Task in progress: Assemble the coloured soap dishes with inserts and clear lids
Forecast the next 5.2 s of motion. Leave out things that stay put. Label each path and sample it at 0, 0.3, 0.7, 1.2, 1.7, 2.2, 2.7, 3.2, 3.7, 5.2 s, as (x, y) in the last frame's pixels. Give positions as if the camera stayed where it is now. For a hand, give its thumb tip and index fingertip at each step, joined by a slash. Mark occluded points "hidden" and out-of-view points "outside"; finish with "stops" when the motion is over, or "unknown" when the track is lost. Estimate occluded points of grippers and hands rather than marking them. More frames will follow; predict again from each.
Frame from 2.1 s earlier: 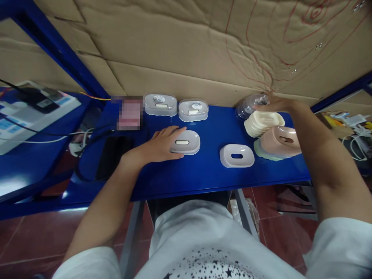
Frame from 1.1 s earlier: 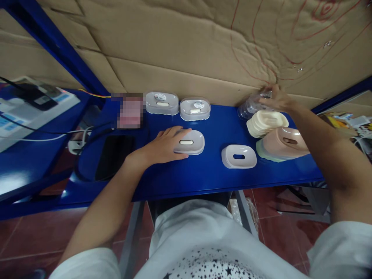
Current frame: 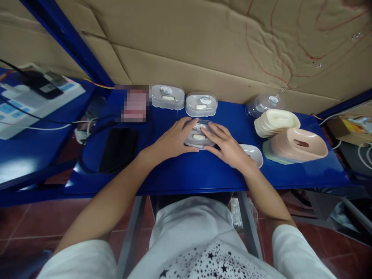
lilac soap dish with cream insert: (199, 137) (199, 137) (202, 138) (232, 124) (232, 108) stops
clear lid with sticker: (199, 132) (199, 133) (202, 134) (232, 121) (232, 105) stops
lilac slotted soap dish: (253, 155) (253, 155) (253, 155) (253, 155) (253, 155) (250, 156) (225, 155) (216, 150) (209, 143) (191, 125)
cream soap dish insert: (280, 119) (280, 119) (280, 119) (280, 119) (280, 119) (280, 119) (280, 119) (281, 120) (278, 116) (219, 144)
left hand: (197, 151)/(199, 119) (197, 149)/(199, 122) (197, 149)/(201, 123) (197, 146)/(203, 125) (197, 145)/(203, 129) (197, 145)/(203, 135) (206, 166)/(215, 147) (207, 159)/(211, 152) (202, 154)/(205, 146) (189, 133)/(183, 124)
right hand: (206, 148)/(201, 130) (206, 148)/(199, 135) (210, 151)/(200, 136) (239, 133)/(237, 121) (250, 116)/(255, 103) (249, 153)/(247, 144) (239, 161)/(231, 144) (260, 130)/(268, 114) (274, 118)/(274, 121) (207, 156)/(201, 154)

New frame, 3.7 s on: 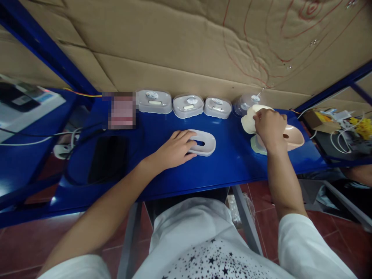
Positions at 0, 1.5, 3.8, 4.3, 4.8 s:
lilac slotted soap dish: (201, 143) (181, 128) (200, 141) (205, 145) (205, 145)
cream soap dish insert: (260, 113) (212, 143) hidden hidden hidden
clear lid with sticker: (250, 102) (250, 102) hidden (256, 97) (257, 98)
left hand: (195, 154)/(197, 146) (180, 135)/(173, 127) (204, 146)/(205, 131) (241, 117)/(246, 99) (238, 116)/(244, 103)
right hand: (257, 115)/(258, 117) (200, 155)/(193, 154) unknown

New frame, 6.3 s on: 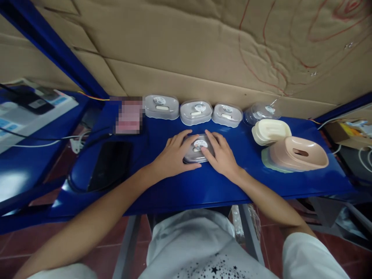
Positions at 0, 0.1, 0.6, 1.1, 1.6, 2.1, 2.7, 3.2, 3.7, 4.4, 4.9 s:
lilac slotted soap dish: (197, 150) (197, 150) (197, 149) (168, 136) stops
clear lid with sticker: (197, 146) (198, 147) (197, 147) (168, 133) stops
cream soap dish insert: (273, 129) (273, 129) (273, 129) (273, 129) (271, 129) (254, 126) (206, 155) (210, 160) stops
peach slotted soap dish: (301, 153) (301, 153) (301, 153) (301, 153) (301, 153) (301, 153) (299, 152) (279, 149) (211, 159) stops
left hand: (197, 164)/(199, 137) (198, 164)/(199, 138) (195, 162)/(197, 137) (165, 148)/(171, 120) (188, 153)/(197, 141) (200, 167)/(212, 151) (199, 171)/(196, 157) (201, 174)/(209, 144) (202, 176)/(210, 149) (202, 174)/(208, 151) (201, 173)/(208, 151)
right hand: (203, 149)/(204, 130) (202, 151)/(203, 130) (199, 164)/(199, 133) (234, 137)/(231, 122) (263, 132)/(263, 128) (241, 145)/(240, 139) (297, 162)/(298, 149) (266, 165)/(262, 153) (209, 174)/(196, 167) (255, 106)/(279, 99) (249, 115)/(271, 104)

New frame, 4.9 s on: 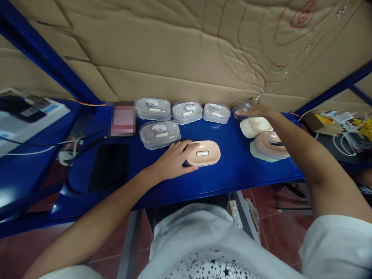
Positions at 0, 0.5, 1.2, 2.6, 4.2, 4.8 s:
peach slotted soap dish: (203, 153) (203, 152) (201, 153) (198, 159) (198, 130) (198, 130)
clear lid with sticker: (246, 107) (231, 122) (202, 150) (198, 156) (198, 127) (198, 127)
left hand: (196, 166)/(200, 146) (196, 167)/(196, 136) (198, 166)/(195, 136) (199, 172)/(199, 140) (176, 141)/(181, 134) (189, 153)/(190, 151)

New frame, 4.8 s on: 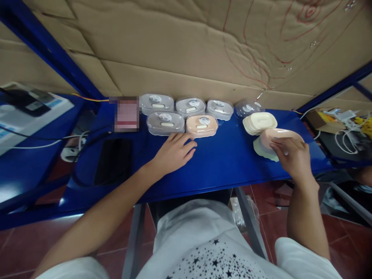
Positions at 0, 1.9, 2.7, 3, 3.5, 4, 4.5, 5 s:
peach slotted soap dish: (280, 139) (283, 137) (296, 134) (242, 146) (209, 149) (207, 147) (209, 132) (211, 133)
cream soap dish insert: (262, 122) (262, 122) (262, 122) (262, 122) (258, 121) (258, 115) (215, 153) (208, 155)
left hand: (193, 148)/(194, 147) (196, 155)/(197, 155) (211, 160)/(214, 157) (213, 165)/(222, 146) (204, 168)/(202, 157) (203, 163)/(204, 152) (201, 154)/(199, 141) (200, 153)/(201, 141)
right hand: (271, 145)/(273, 141) (267, 147)/(276, 139) (273, 145)/(285, 134) (228, 162)/(223, 151) (253, 128)/(253, 120) (252, 127)/(253, 123) (210, 173)/(204, 167) (212, 166)/(206, 160)

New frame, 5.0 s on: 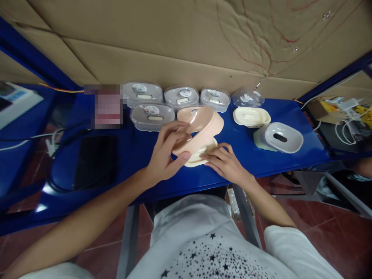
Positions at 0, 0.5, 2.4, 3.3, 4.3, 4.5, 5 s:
peach slotted soap dish: (198, 133) (199, 139) (174, 160) (186, 165) (186, 168) stops
cream soap dish insert: (201, 153) (201, 167) (173, 160) hidden hidden hidden hidden
clear lid with sticker: (248, 98) (248, 98) (251, 95) (187, 161) (187, 164) stops
left hand: (190, 154)/(191, 139) (190, 167)/(192, 145) (178, 173)/(174, 156) (190, 179)/(173, 153) (188, 182)/(173, 153) (187, 180)/(174, 154) (189, 183)/(177, 156)
right hand: (206, 164)/(200, 158) (210, 175)/(199, 172) (250, 99)/(259, 86) (179, 182)/(188, 146) (179, 179)/(179, 154) (180, 179)/(179, 155) (179, 185)/(180, 159)

